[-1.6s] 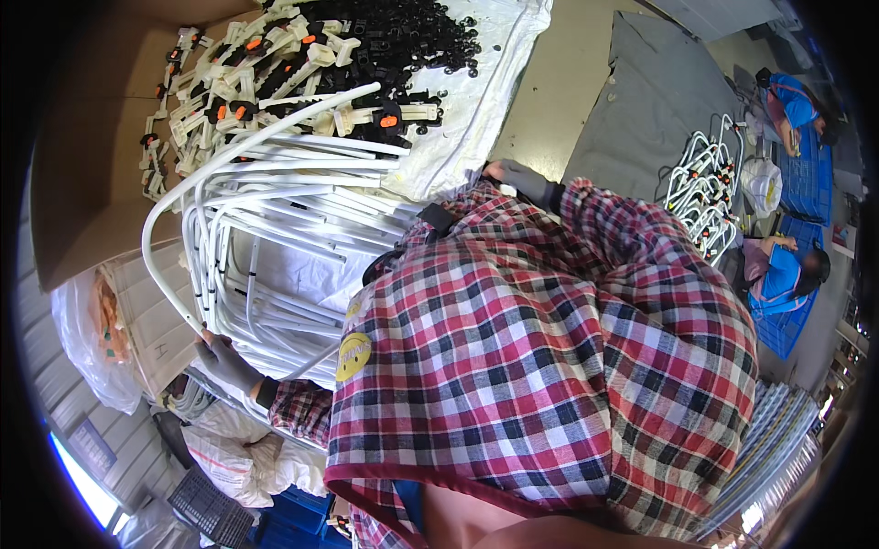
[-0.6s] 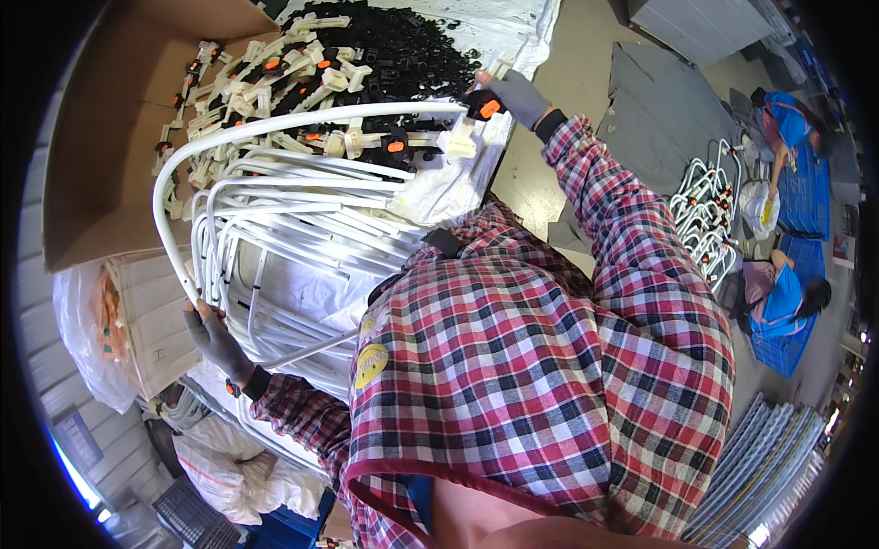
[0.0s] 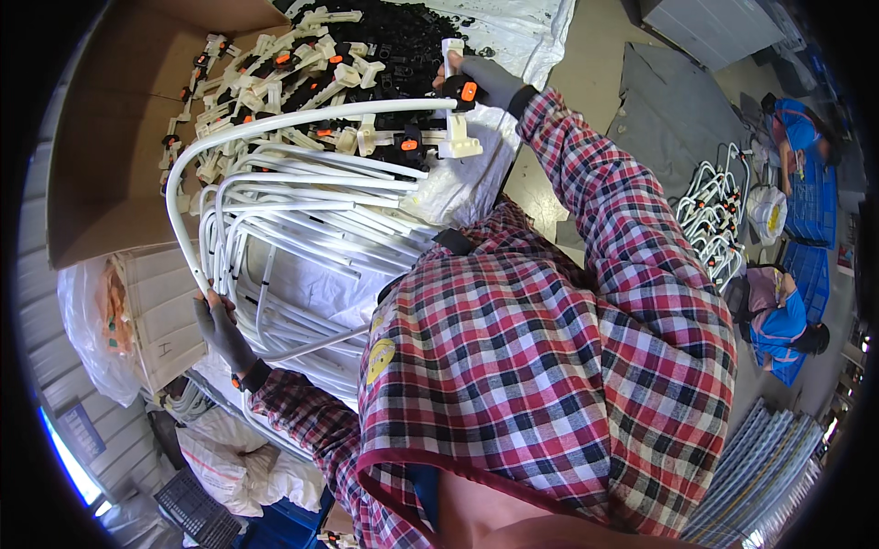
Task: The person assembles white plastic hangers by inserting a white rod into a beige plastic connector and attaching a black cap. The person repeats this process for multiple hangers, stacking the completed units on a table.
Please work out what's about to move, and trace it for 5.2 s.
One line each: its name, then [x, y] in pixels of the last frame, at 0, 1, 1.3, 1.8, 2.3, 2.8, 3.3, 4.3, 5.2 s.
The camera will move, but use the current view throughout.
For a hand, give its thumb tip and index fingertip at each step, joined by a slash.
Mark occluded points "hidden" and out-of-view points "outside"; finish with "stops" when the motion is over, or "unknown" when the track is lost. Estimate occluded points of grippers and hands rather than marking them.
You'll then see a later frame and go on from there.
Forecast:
white U-shaped rod: [203, 284] [200, 287] [204, 290] [222, 273] [217, 258] stops
beige connector with orange button: [459, 96] [483, 105] [475, 100] [460, 86] [368, 108] [297, 173] [300, 189] [348, 229] [353, 254]
left hand: [212, 294]/[212, 281] [215, 296]/[208, 283] [214, 298]/[216, 292] [228, 280]/[228, 271] [348, 184]/[299, 148] [225, 197]/[254, 197] [245, 170]/[260, 195] [303, 190]/[316, 206] [328, 253]/[333, 241]
right hand: [452, 52]/[440, 72] [479, 115]/[468, 118] [469, 116]/[461, 120] [454, 102]/[456, 98] [365, 96]/[357, 106] [316, 150]/[317, 125] [324, 182]/[315, 165] [354, 230]/[366, 214] [380, 246]/[392, 231]

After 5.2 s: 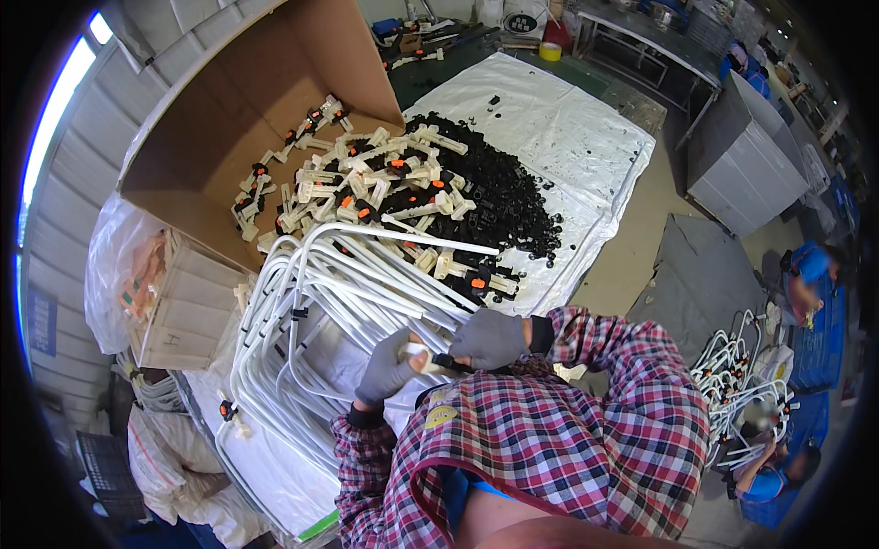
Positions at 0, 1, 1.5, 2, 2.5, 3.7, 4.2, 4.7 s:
white U-shaped rod: [297, 310] [297, 310] [297, 310] [314, 310] [295, 339] [310, 350] [373, 331] [415, 287]
beige connector with orange button: [438, 361] [416, 315] [467, 281] [531, 271] [564, 246] [576, 262] [526, 238] [390, 298]
left hand: [429, 354]/[425, 345] [450, 360]/[424, 345] [480, 349]/[471, 326] [333, 319]/[309, 310] [293, 351]/[296, 339] [317, 360]/[310, 343] [383, 333]/[367, 313] [407, 315]/[395, 267]
right hand: [460, 362]/[470, 353] [494, 367]/[485, 369] [467, 299]/[455, 304] [537, 291]/[530, 285] [565, 268]/[561, 252] [591, 268]/[563, 266] [521, 213]/[504, 199] [463, 191]/[430, 169]

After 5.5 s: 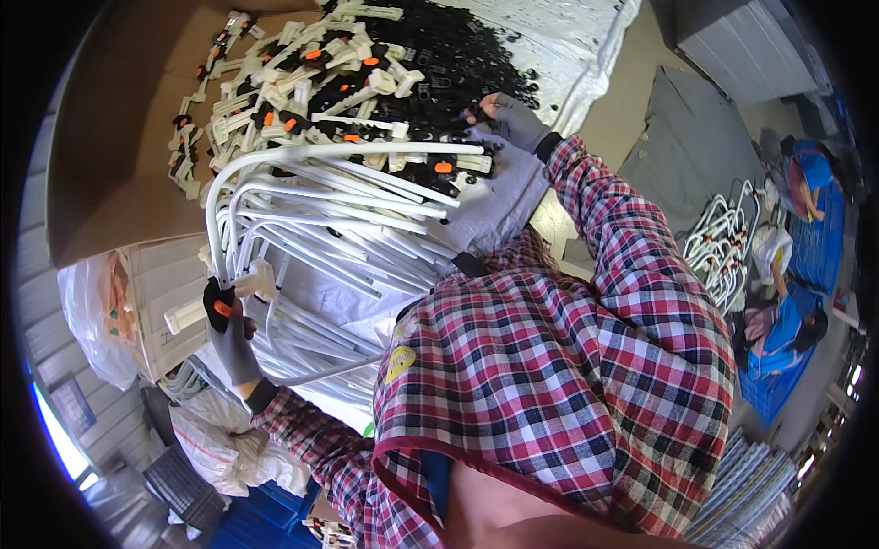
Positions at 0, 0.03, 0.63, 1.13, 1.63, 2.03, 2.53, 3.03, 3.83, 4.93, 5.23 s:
white U-shaped rod: [222, 279] [223, 273] [218, 291] [255, 216] [366, 140] [360, 146] [338, 151] [307, 213] [348, 148] [229, 413] [223, 398]
beige connector with orange button: [220, 303] [219, 298] [215, 311] [242, 236] [330, 169] [321, 174] [317, 167] [321, 166] [331, 171] [229, 417] [224, 400]
small black plastic cap: [475, 113] [477, 115] [484, 146] [382, 93] [378, 118] hidden hidden hidden hidden hidden hidden
small black plastic clip: hidden hidden hidden hidden hidden hidden [404, 139] [343, 153] hidden hidden hidden
left hand: [236, 302]/[221, 286] [236, 296]/[221, 280] [228, 308]/[219, 295] [257, 251]/[248, 217] [349, 208]/[340, 144] [319, 208]/[330, 146] [334, 190]/[329, 152] [286, 161]/[335, 139] [357, 201]/[336, 137] [305, 398]/[294, 401] [309, 377]/[296, 378]
right hand: [485, 106]/[477, 103] [487, 113]/[479, 107] [486, 150]/[471, 139] [374, 128]/[392, 115] [395, 146]/[375, 110] [485, 150]/[483, 142] [408, 155]/[394, 137] [368, 150]/[341, 140] [407, 127]/[392, 102] [426, 225]/[424, 218] [453, 213]/[455, 206]

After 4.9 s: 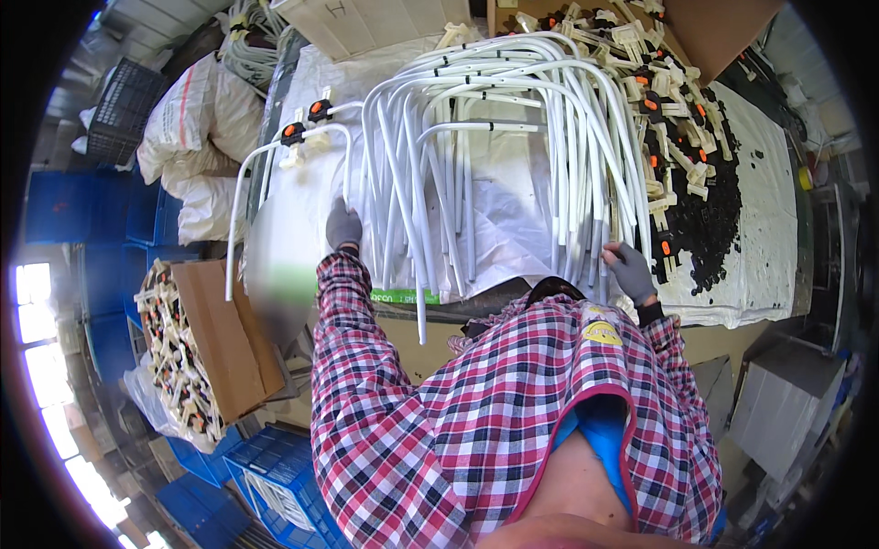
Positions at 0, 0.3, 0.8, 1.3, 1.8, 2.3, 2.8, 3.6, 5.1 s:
white U-shaped rod: [310, 132] [321, 118] [320, 89] stops
beige connector with orange button: [293, 135] [307, 121] [305, 102] stops
white U-shaped rod: [467, 81] [467, 81] [467, 81] [457, 86] [424, 63] outside [555, 63] [498, 78] [542, 83]
left hand: [353, 207]/[342, 197] [375, 202]/[364, 189] [382, 169]/[372, 163] [393, 125]/[364, 104] [348, 87]/[338, 88] outside [419, 101]/[416, 81] [464, 89]/[462, 102] [541, 92]/[543, 77]
right hand: [605, 254]/[605, 248] [619, 272]/[621, 269] [611, 267]/[614, 265] [617, 262]/[619, 260] [619, 254]/[622, 244] [616, 222]/[630, 206] [702, 252]/[671, 250] [677, 262]/[687, 264] [723, 229]/[732, 225]

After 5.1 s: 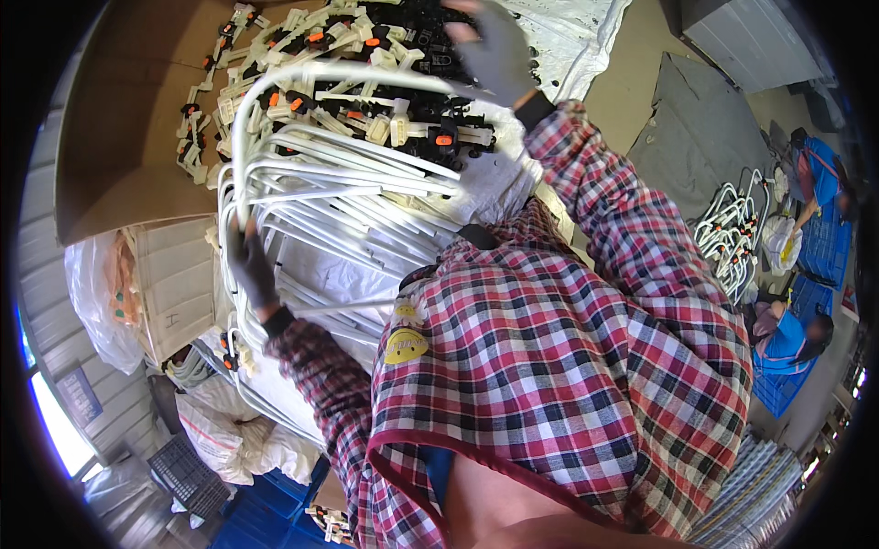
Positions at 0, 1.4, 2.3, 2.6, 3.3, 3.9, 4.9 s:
white U-shaped rod: [243, 220] [265, 207] [297, 153] [228, 257] [225, 264] [236, 235] [344, 118]
beige connector with orange button: [442, 136] [364, 58] [299, 185] [224, 276] [223, 284] [227, 253] [320, 138]
small black plastic cap: hidden hidden hidden hidden [487, 110] [428, 96] hidden
left hand: [250, 224]/[243, 212] [273, 218]/[245, 186] [317, 197]/[299, 172] [246, 275]/[229, 253] [236, 279]/[225, 266] [242, 254]/[232, 232] [330, 157]/[333, 137]
right hand: [445, 51]/[446, 37] [338, 36]/[344, 38] [300, 136]/[258, 122] [455, 70]/[448, 63] [490, 112]/[485, 105] [415, 113]/[416, 84] [497, 117]/[505, 117]

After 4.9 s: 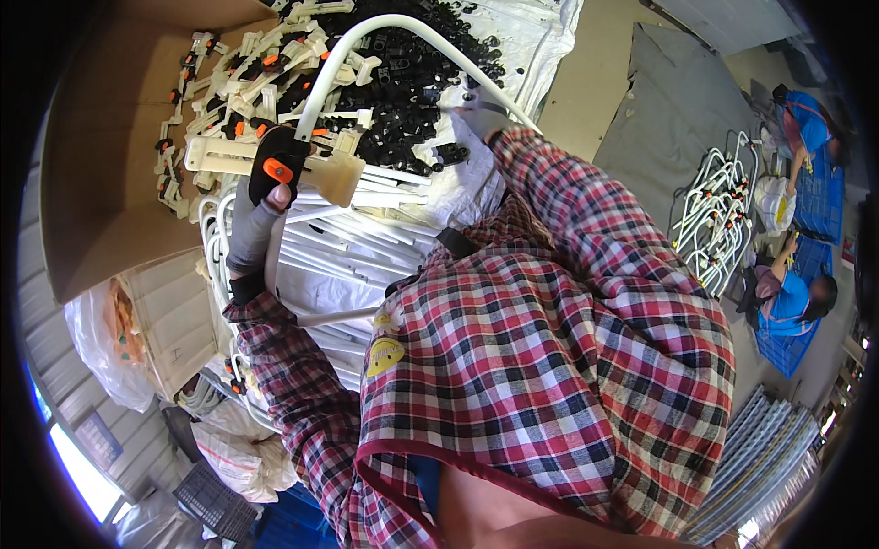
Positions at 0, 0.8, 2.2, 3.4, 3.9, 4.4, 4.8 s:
white U-shaped rod: [302, 135] [297, 141] [243, 162] [224, 392] [224, 392] hidden hidden
beige connector with orange button: [277, 163] [270, 168] [224, 153] [216, 405] [216, 405] hidden hidden
white U-shaped rod: hidden hidden hidden [247, 271] [225, 301] [193, 293] [207, 296]
left hand: [286, 185]/[290, 159] [274, 205]/[277, 155] [255, 345]/[238, 343] [278, 337]/[263, 350] [253, 347]/[251, 354] [203, 372]/[205, 373] [219, 378]/[217, 374]
right hand: [462, 105]/[470, 104] [301, 149]/[282, 139] [474, 109]/[484, 126] [379, 175]/[374, 163] [359, 194]/[340, 171] [319, 236]/[310, 207] [265, 193]/[267, 175]

